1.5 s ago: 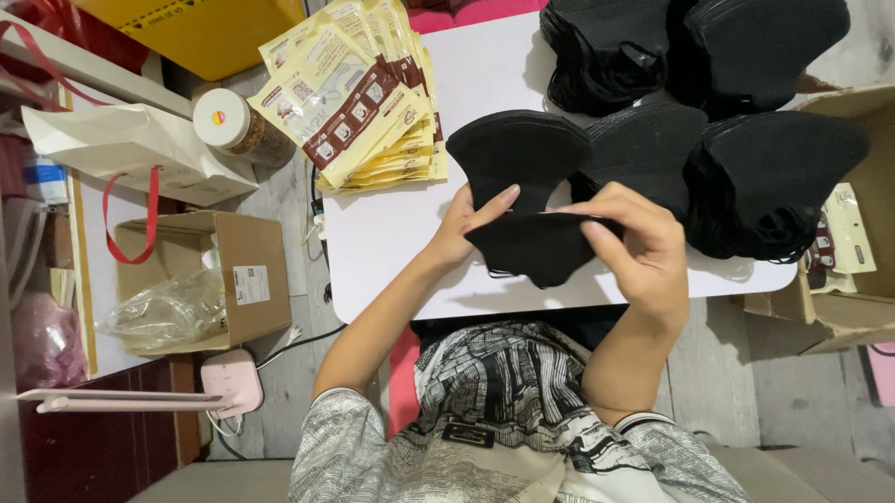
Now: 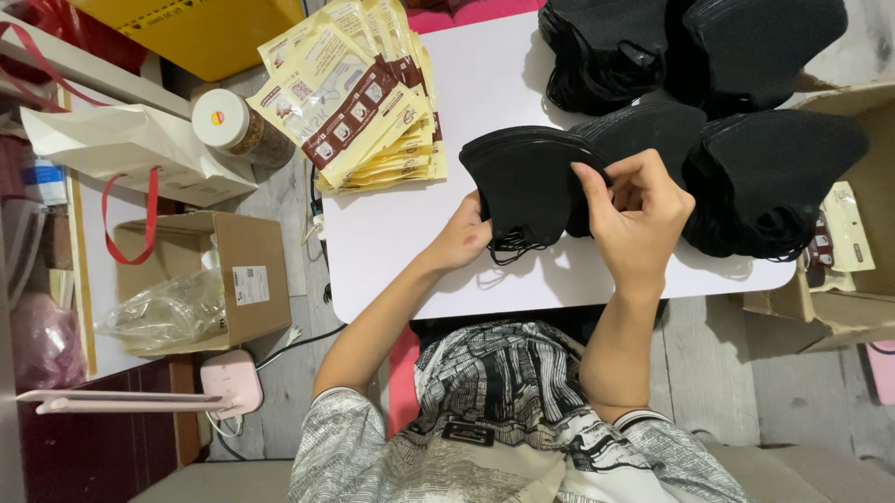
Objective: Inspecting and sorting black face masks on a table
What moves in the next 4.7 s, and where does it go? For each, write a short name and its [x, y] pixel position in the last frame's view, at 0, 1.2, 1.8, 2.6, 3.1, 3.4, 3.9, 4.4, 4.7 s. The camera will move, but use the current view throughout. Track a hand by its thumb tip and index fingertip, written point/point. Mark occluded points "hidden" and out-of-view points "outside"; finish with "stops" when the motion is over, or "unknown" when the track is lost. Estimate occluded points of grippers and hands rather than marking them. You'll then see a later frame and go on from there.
small stack of black face masks: [529, 179] [527, 182] [519, 204] [492, 222] [486, 255] [485, 231] [478, 227] [486, 254] [494, 255]
left hand: [521, 216]/[522, 217] [508, 221]/[518, 214] [486, 213]/[502, 177] [464, 221]/[471, 185] [486, 261]/[480, 245] [486, 243]/[489, 219] [470, 238]/[474, 222] [480, 258]/[467, 234] [489, 270]/[495, 216]
right hand: [579, 160]/[607, 177] [574, 161]/[610, 131] [555, 186]/[589, 152] [517, 224]/[535, 210] [494, 261]/[488, 245] [482, 248]/[492, 190] [483, 241]/[480, 193] [511, 255]/[525, 237] [524, 246]/[529, 235]

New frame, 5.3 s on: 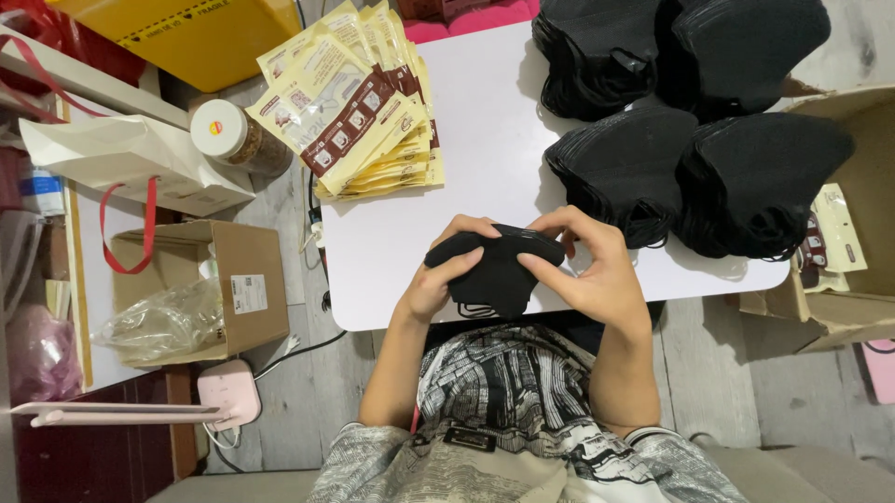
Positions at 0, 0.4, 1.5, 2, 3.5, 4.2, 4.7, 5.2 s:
small stack of black face masks: [495, 263] [507, 254] [507, 251] [483, 226] [474, 216] stops
left hand: [478, 253]/[494, 233] [497, 279]/[508, 243] [515, 283]/[527, 256] [505, 247]/[505, 222] [492, 234]/[489, 220] [488, 233]/[487, 219] [489, 234]/[486, 220] [481, 238]/[482, 215]
right hand: [522, 256]/[529, 231] [537, 245]/[546, 223] [543, 242]/[560, 217] [624, 185]/[636, 179] [628, 165]/[637, 119] [626, 160]/[636, 120] [627, 160]/[635, 133] [652, 172]/[660, 177]

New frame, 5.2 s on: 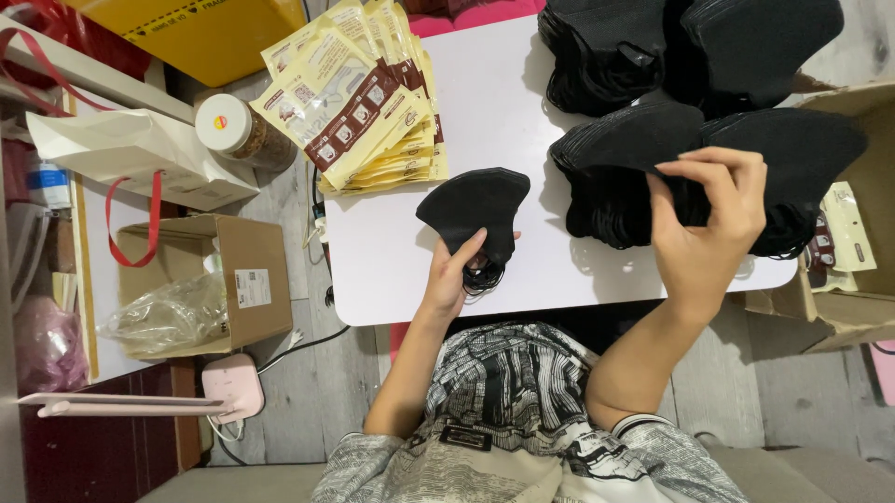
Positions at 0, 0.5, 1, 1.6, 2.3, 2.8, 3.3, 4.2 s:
small stack of black face masks: [474, 210] [475, 210] [476, 211] [477, 207] [495, 198] [510, 200] [514, 196] [511, 216]
black face mask: [636, 147] [646, 161] [706, 232] [676, 245] [585, 281] [523, 292] [503, 249] hidden
left hand: [484, 233]/[486, 209] [487, 233]/[495, 217] [487, 234]/[493, 212] [489, 232]/[501, 214] [513, 225]/[519, 208] [531, 238]/[536, 210] [535, 231]/[524, 227] [441, 246]/[446, 230]
right hand: [659, 166]/[666, 170] [687, 173]/[708, 195] [742, 236]/[755, 230] [745, 240]/[744, 230] [631, 263]/[611, 253] [553, 261]/[533, 258] [543, 230]/[543, 220] [546, 192]/[572, 205]

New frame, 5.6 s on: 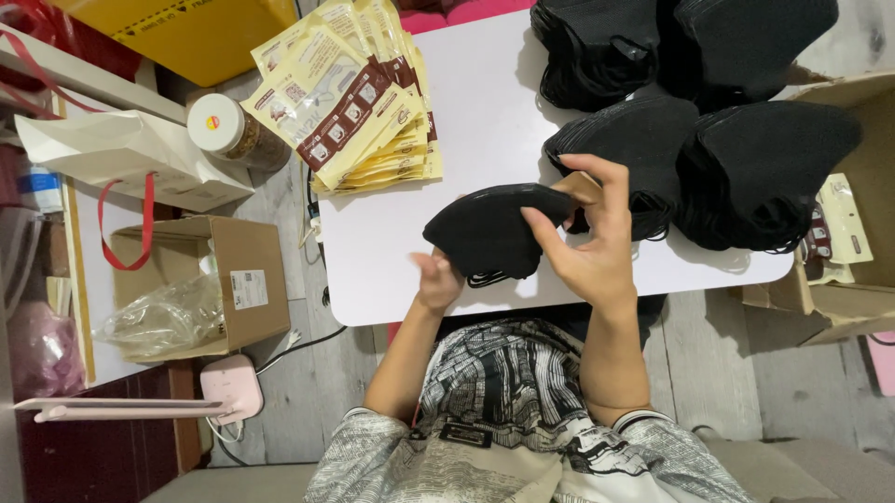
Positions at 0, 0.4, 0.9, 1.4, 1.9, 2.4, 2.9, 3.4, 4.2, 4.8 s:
small stack of black face masks: [496, 226] [495, 225] [490, 217] [491, 241] [484, 224] [484, 225] [476, 232] [480, 247] [485, 242] [488, 230]
left hand: [419, 269]/[447, 244] [464, 211]/[476, 181] [463, 210]/[460, 169] [492, 253]/[484, 230] [475, 246]/[486, 218] [479, 236]/[483, 218] [462, 235]/[448, 223] [468, 250]/[459, 231] [503, 274]/[512, 250] [496, 255]/[500, 230]
right hand: [529, 209]/[572, 154] [523, 198]/[529, 176] [517, 208]/[527, 192] [492, 241]/[490, 226] [480, 243]/[504, 172] [492, 237]/[486, 190] [501, 231]/[519, 208] [498, 242]/[496, 220] [509, 227]/[509, 206] [518, 217]/[529, 186]

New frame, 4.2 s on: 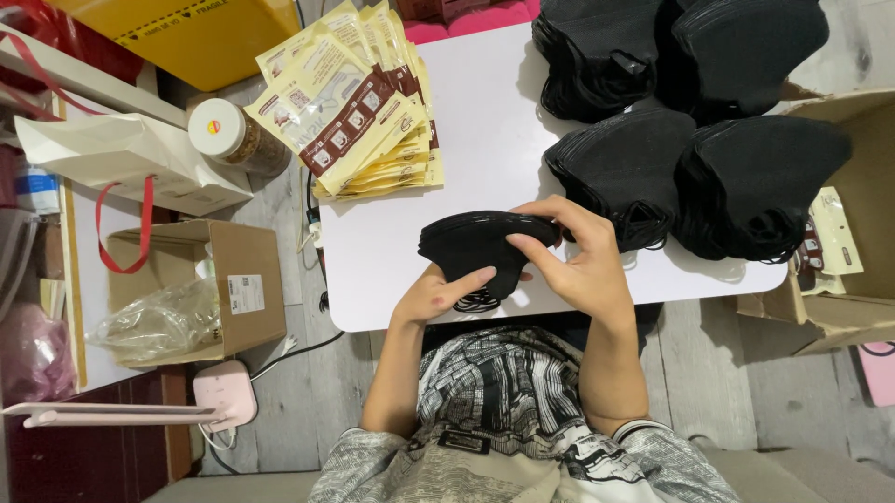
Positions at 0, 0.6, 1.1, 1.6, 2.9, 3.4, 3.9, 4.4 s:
small stack of black face masks: [485, 247] [489, 235] [480, 220] [481, 219] [481, 219] [481, 219] [479, 211] [492, 173]
black face mask: hidden hidden [621, 157] [621, 157] [624, 156] [656, 194] [666, 222] [639, 229]
left hand: [502, 279]/[511, 256] [496, 260]/[500, 236] [496, 239]/[512, 238] [501, 241]/[509, 231] [491, 243]/[507, 228] [491, 244]/[508, 229] [488, 236]/[506, 223] [498, 204]/[516, 196]
right hand: [509, 232]/[510, 212] [519, 223]/[530, 192] [607, 189]/[621, 180] [642, 176]/[645, 151] [633, 197]/[630, 173] [680, 212]/[670, 204] [685, 207]/[711, 204] [683, 219]/[699, 224]

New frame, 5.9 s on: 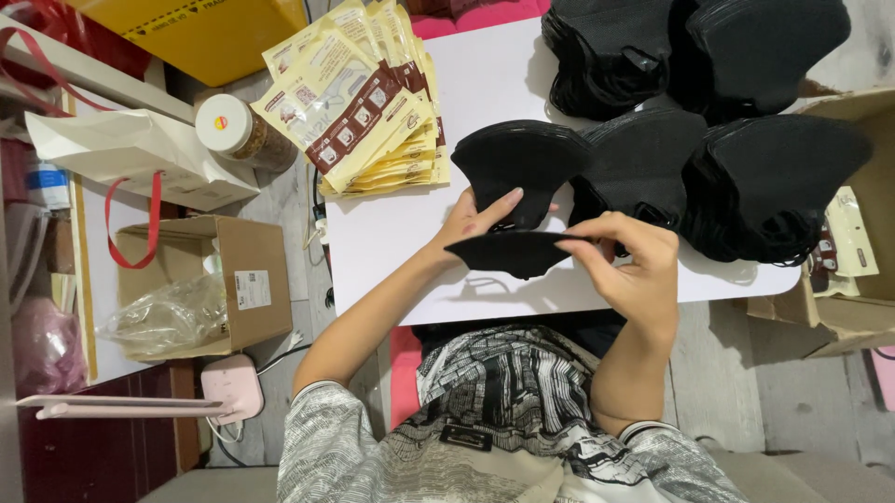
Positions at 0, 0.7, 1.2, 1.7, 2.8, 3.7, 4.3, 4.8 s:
small stack of black face masks: [520, 162] [530, 159] [535, 194] [534, 195] [533, 211] [507, 228] stops
black face mask: [515, 253] [528, 202] hidden hidden hidden hidden hidden hidden
left hand: [546, 193]/[547, 187] [523, 213]/[526, 207] [513, 228]/[520, 222] [519, 226]/[522, 219] [505, 244]/[524, 225] [480, 222]/[536, 165] [491, 205]/[514, 190] [496, 210]/[510, 192]
right hand: [557, 235]/[566, 232] [580, 194]/[594, 202] [582, 189]/[600, 200] [584, 185]/[602, 198] [587, 203]/[595, 192] [549, 211]/[556, 206] stops

